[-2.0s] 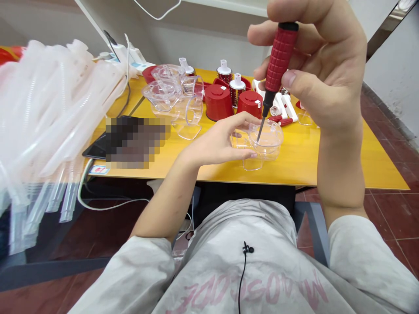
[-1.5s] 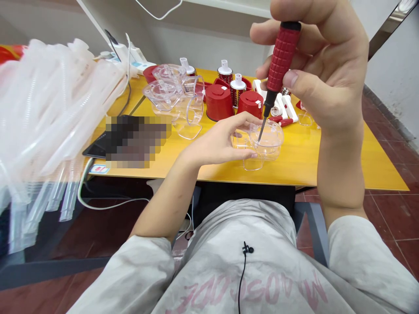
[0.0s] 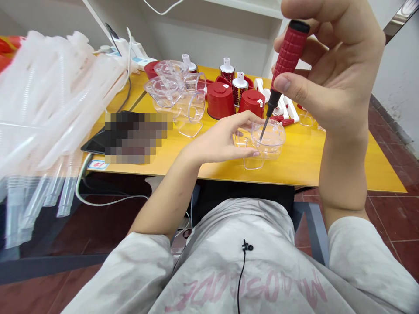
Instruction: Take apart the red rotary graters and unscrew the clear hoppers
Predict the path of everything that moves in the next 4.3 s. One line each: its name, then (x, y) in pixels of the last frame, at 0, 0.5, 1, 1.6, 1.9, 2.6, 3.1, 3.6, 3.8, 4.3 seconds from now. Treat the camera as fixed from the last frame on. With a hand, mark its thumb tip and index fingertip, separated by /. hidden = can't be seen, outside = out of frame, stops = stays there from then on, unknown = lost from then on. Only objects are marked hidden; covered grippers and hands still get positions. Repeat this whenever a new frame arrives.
left hand: (260, 156)/(260, 131) (260, 155)/(259, 131) (260, 155)/(259, 131) (261, 157)/(259, 131) (260, 156)/(261, 130) (270, 139)/(269, 132) (274, 138)/(269, 129) (275, 137)/(265, 130) stops
right hand: (284, 74)/(282, 7) (272, 83)/(285, 6) (274, 83)/(288, 6) (280, 89)/outside unknown

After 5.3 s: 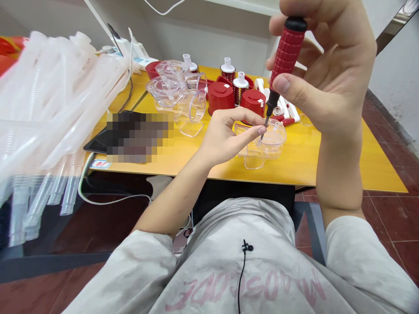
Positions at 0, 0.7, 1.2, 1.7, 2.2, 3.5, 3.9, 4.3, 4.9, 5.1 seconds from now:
right hand: (285, 79)/(281, 2) (287, 87)/outside (283, 86)/outside (280, 85)/(287, 1) (282, 84)/(298, 3) (287, 80)/(295, 13) (296, 71)/outside (278, 88)/outside (282, 105)/(280, 7) (275, 101)/(275, 16)

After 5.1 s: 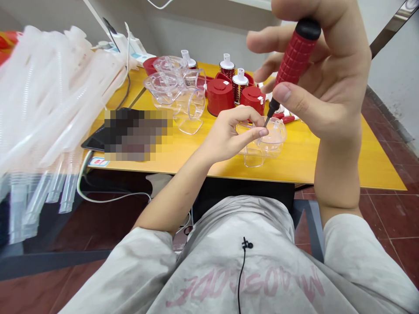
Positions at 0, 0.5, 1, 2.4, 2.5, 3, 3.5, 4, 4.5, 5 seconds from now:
red-handled screwdriver: (287, 74) (293, 55) (288, 61) (290, 65) (285, 65) (272, 67) (280, 66) (279, 67) (269, 64) (275, 63)
left hand: (277, 135)/(260, 134) (269, 146)/(264, 110) (270, 149)/(267, 120) (269, 151)/(267, 121) (269, 151)/(266, 120) stops
right hand: (277, 98)/(278, 8) (295, 63)/outside (293, 69)/outside (254, 43)/(293, 19) (253, 45)/(285, 16) (263, 65)/(256, 16) (292, 52)/(274, 2) (292, 57)/(284, 8) (292, 64)/outside (286, 58)/outside

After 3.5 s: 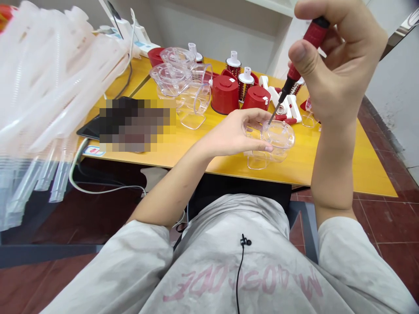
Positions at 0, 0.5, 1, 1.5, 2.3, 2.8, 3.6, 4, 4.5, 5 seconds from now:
red-handled screwdriver: (298, 67) (297, 68) (288, 64) (294, 63) (299, 65) (298, 63) (299, 62) (299, 62) (296, 61) (299, 63)
right hand: (314, 54)/(299, 5) (311, 60)/(311, 11) (310, 66)/outside (305, 60)/(314, 4) (326, 51)/outside (306, 59)/(322, 1) (304, 58)/outside (324, 67)/outside (306, 79)/outside (296, 77)/outside

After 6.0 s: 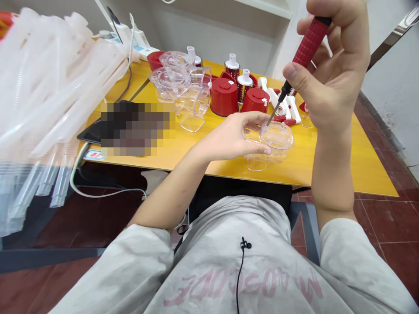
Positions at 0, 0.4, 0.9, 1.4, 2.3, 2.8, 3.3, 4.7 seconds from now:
red-handled screwdriver: (299, 65) (294, 63) (297, 62) (303, 57) (323, 39) (317, 78) (319, 83) (333, 111)
left hand: (272, 155)/(272, 124) (273, 155)/(272, 123) (272, 155)/(272, 123) (272, 156)/(272, 123) (254, 110)/(250, 113) (245, 130)/(246, 135) (247, 124)/(248, 123) (287, 156)/(284, 123)
right hand: (296, 84)/(316, 3) (314, 88)/outside (310, 86)/outside (310, 71)/outside (354, 43)/outside (323, 81)/(354, 33) (331, 82)/(359, 40) (347, 97)/(368, 77)

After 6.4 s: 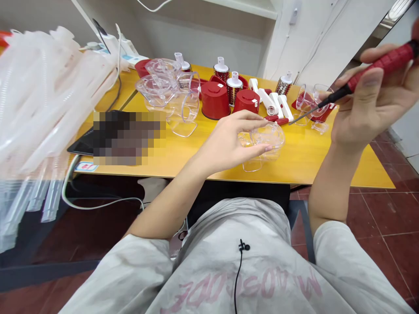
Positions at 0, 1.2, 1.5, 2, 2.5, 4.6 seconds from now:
red-handled screwdriver: (357, 82) (304, 75) (303, 76) (297, 75) (298, 76) hidden
clear oval hopper cover: (267, 135) (268, 136) (268, 136) (269, 136) (269, 136) (246, 103)
left hand: (277, 152)/(273, 128) (276, 152)/(273, 125) (277, 152)/(273, 126) (276, 151)/(273, 127) (275, 151)/(270, 123) (253, 117)/(242, 108)
right hand: (379, 90)/(418, 23) (305, 87)/(321, 22) (312, 91)/(324, 17) (295, 88)/(316, 11) (309, 86)/(325, 15) unknown

